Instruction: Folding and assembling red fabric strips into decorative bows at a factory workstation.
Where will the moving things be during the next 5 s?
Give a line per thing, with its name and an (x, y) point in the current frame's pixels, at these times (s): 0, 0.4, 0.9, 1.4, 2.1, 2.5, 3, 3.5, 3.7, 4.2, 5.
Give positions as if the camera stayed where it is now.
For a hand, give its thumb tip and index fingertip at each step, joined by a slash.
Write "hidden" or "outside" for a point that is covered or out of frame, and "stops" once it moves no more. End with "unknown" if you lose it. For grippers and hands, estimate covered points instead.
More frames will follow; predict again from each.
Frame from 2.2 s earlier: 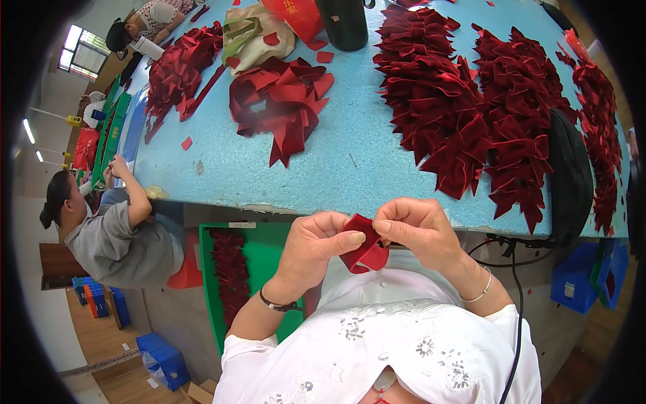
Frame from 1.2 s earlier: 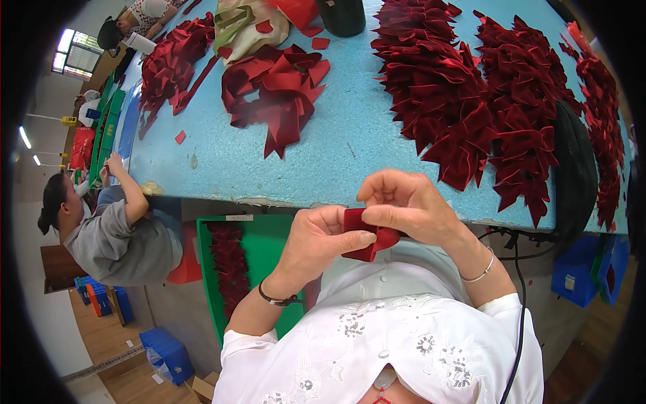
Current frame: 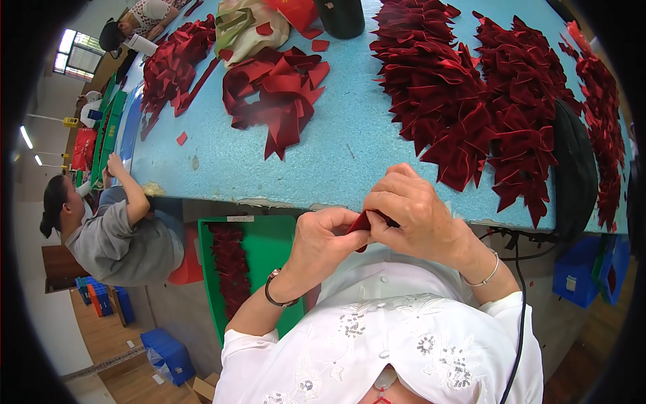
red velvet ribbon strip: (361, 225) (366, 219) (358, 210) (345, 219) (351, 223) (352, 221) (354, 221) (337, 189) (336, 180) (336, 172) (337, 167)
left hand: (368, 230)/(367, 227) (373, 230)/(370, 227) (363, 221)/(364, 207) (346, 231)/(350, 212) (340, 216)/(335, 208) (347, 217)/(347, 202) (341, 221)/(342, 205) (295, 190)/(295, 177) (294, 187)/(297, 175) (276, 186)/(290, 178) (278, 179)/(293, 169)
right hand: (378, 210)/(376, 210) (377, 206)/(372, 203) (369, 195)/(367, 188) (360, 246)/(346, 226) (356, 220)/(358, 218) (357, 222)/(363, 217) (369, 220)/(367, 215) (381, 186)/(377, 179) (389, 173)/(381, 166) (403, 164)/(389, 152) (413, 161)/(399, 144)

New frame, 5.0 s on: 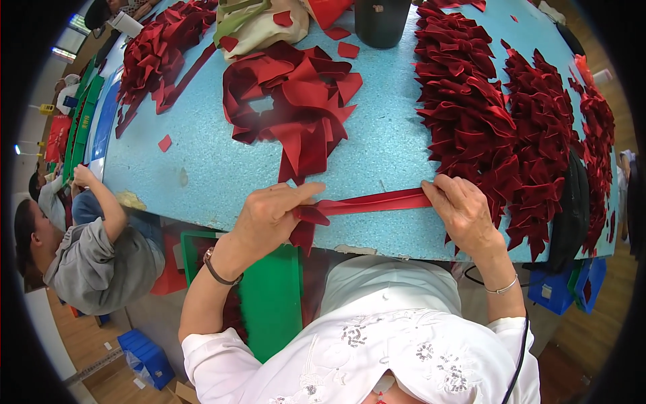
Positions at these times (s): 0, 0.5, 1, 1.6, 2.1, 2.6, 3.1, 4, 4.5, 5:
red velvet ribbon strip: (365, 203) (366, 202) (374, 200) (379, 203) (383, 205) (384, 205) (374, 202) (363, 197) (377, 199) (386, 211)
left hand: (292, 210)/(315, 202) (290, 214)/(313, 209) (293, 208)/(318, 199) (294, 202)/(317, 192) (296, 201)/(320, 189) (296, 200)/(316, 186) (297, 200)/(316, 187) (304, 195)/(321, 184) (305, 181)/(321, 172) (329, 188)/(328, 185)
right hand: (440, 199)/(431, 183) (439, 198)/(432, 183) (446, 203)/(440, 188) (458, 222)/(454, 205) (464, 228)/(461, 211) (462, 232)/(466, 218) (409, 186)/(409, 178) (418, 206)/(426, 209) (432, 194)/(439, 196) (340, 193)/(345, 196)

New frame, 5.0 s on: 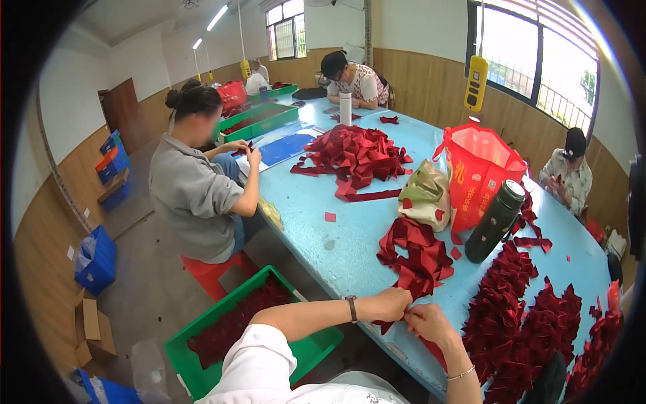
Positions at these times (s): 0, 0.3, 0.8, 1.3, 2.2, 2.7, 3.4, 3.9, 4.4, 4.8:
red velvet ribbon strip: (422, 340) (409, 314) (408, 322) (421, 326) (406, 317) (415, 328) (418, 335) (418, 337) stops
left hand: (401, 311)/(401, 310) (399, 305)/(402, 305) (395, 306)/(402, 308) (392, 296)/(402, 301) stops
right hand: (408, 314)/(407, 319) (409, 310)/(408, 316) (418, 329)/(418, 337) (442, 349)/(441, 353) (413, 310)/(410, 321) (429, 337)/(426, 349) (438, 365)/(441, 358) (438, 381)/(443, 364) (448, 383)/(451, 370) (450, 325)/(442, 333)

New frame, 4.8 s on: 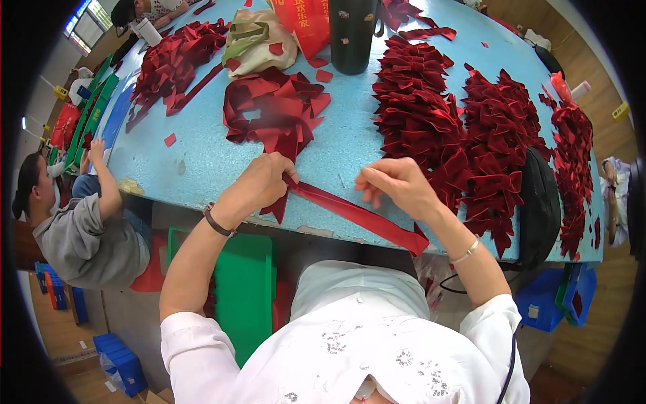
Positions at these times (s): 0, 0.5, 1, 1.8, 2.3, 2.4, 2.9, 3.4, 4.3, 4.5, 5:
red velvet ribbon strip: (343, 208) (325, 200) (333, 206) (334, 207) (301, 206) (303, 210) (321, 239) (330, 251) (320, 224) (325, 235) (331, 244)
left hand: (273, 182)/(291, 178) (275, 180)/(291, 177) (274, 180)/(290, 180) (263, 187)/(289, 182) (276, 206)/(290, 195) (281, 210)/(293, 195) (307, 237)/(313, 217) (314, 246)/(323, 240) (326, 233)/(323, 227) (328, 233)/(324, 229) (328, 244)/(334, 237)
right hand: (365, 172)/(363, 187) (333, 194)/(339, 205) (369, 219)/(378, 226) (342, 170)/(341, 168) (314, 207)/(316, 212) (319, 209)/(321, 216) (340, 233)/(345, 241) (338, 238)/(343, 249) (346, 228)/(347, 226) (348, 227)/(348, 221) (354, 233)/(350, 232)

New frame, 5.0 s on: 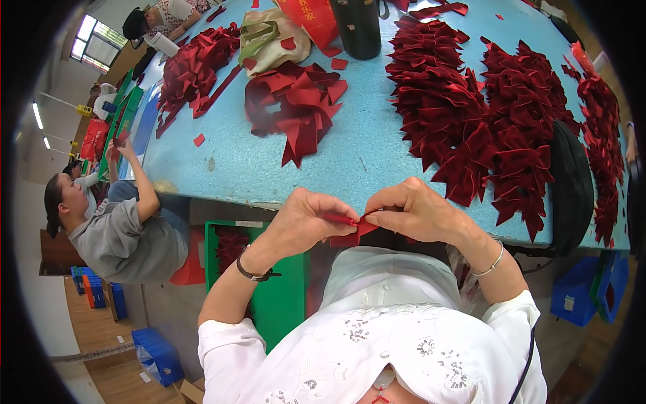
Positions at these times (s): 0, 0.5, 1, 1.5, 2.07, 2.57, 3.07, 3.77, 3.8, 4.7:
red velvet ribbon strip: (353, 227) (351, 225) (354, 214) (353, 211) (349, 232) (346, 242) (350, 248) (346, 247) (346, 247) (350, 250)
left hand: (350, 228)/(356, 220) (352, 227)/(356, 220) (357, 222)/(357, 216) (350, 209)/(353, 193) (344, 228)/(344, 211) (343, 236)/(337, 222) (343, 246)/(337, 244) (348, 240)/(339, 230) (348, 240)/(339, 230) (358, 250)/(345, 242)
right hand: (375, 215)/(372, 215) (372, 215)/(369, 212) (376, 207)/(377, 203) (384, 208)/(386, 199) (384, 231)/(386, 222) (381, 242)/(382, 231) (387, 241)/(388, 228) (382, 243)/(385, 237) stops

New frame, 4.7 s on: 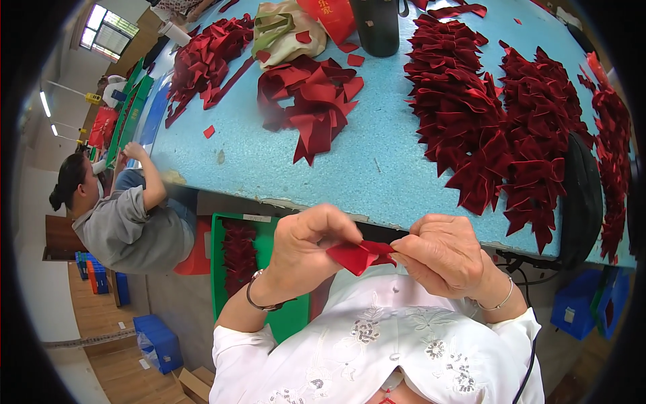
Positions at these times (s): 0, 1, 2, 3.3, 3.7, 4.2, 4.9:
red velvet ribbon strip: (360, 256) (377, 215) (385, 213) (395, 194) (402, 190) (394, 189) (393, 199)
left hand: (368, 256)/(356, 247) (383, 218)/(382, 212) (386, 215)/(390, 215) (383, 166)/(397, 173) (391, 170)/(396, 169) (379, 163)/(384, 166) (385, 165)/(391, 173)
right hand: (396, 251)/(400, 242) (396, 228)/(396, 223) (400, 226)/(402, 221) (410, 235)/(419, 198) (388, 229)/(399, 190) (390, 217)/(393, 197) (387, 230)/(383, 230)

